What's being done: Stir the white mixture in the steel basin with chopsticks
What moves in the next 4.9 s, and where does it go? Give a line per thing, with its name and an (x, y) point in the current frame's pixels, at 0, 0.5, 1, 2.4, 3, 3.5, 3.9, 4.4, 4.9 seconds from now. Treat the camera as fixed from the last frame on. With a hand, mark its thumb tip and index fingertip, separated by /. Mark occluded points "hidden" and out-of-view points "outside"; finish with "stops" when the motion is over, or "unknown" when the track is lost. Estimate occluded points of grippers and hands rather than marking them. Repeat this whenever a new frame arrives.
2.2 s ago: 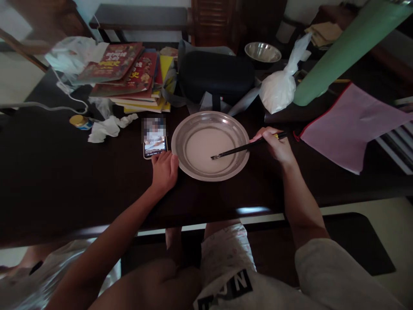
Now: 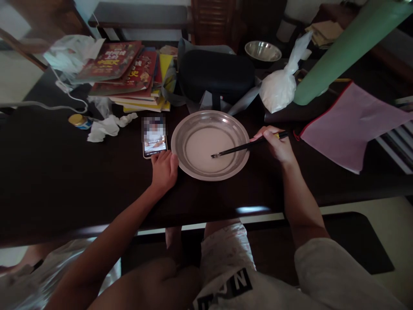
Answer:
left hand: (175, 154)/(177, 164) (174, 155)/(177, 164) (175, 154)/(178, 165) (174, 154)/(177, 164) (175, 154)/(173, 154) (176, 154)/(175, 150) (175, 155)/(178, 162) stops

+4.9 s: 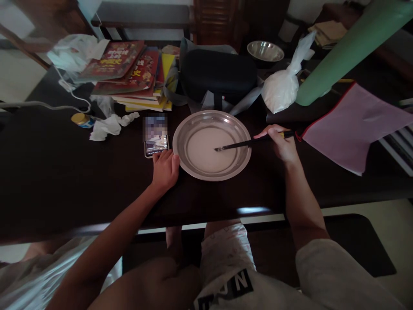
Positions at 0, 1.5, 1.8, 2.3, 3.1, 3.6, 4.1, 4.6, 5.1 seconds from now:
pair of black chopsticks: (254, 141) (246, 144) (247, 146) (254, 142) (246, 145) (253, 141) (246, 145) (254, 142) (246, 144)
right hand: (266, 130)/(257, 137) (260, 135)/(253, 139) (262, 134)/(254, 140) (266, 131)/(257, 136) (261, 134)/(253, 140) (265, 131)/(256, 137) (260, 135)/(253, 139) (265, 131)/(257, 137) (260, 135)/(252, 139)

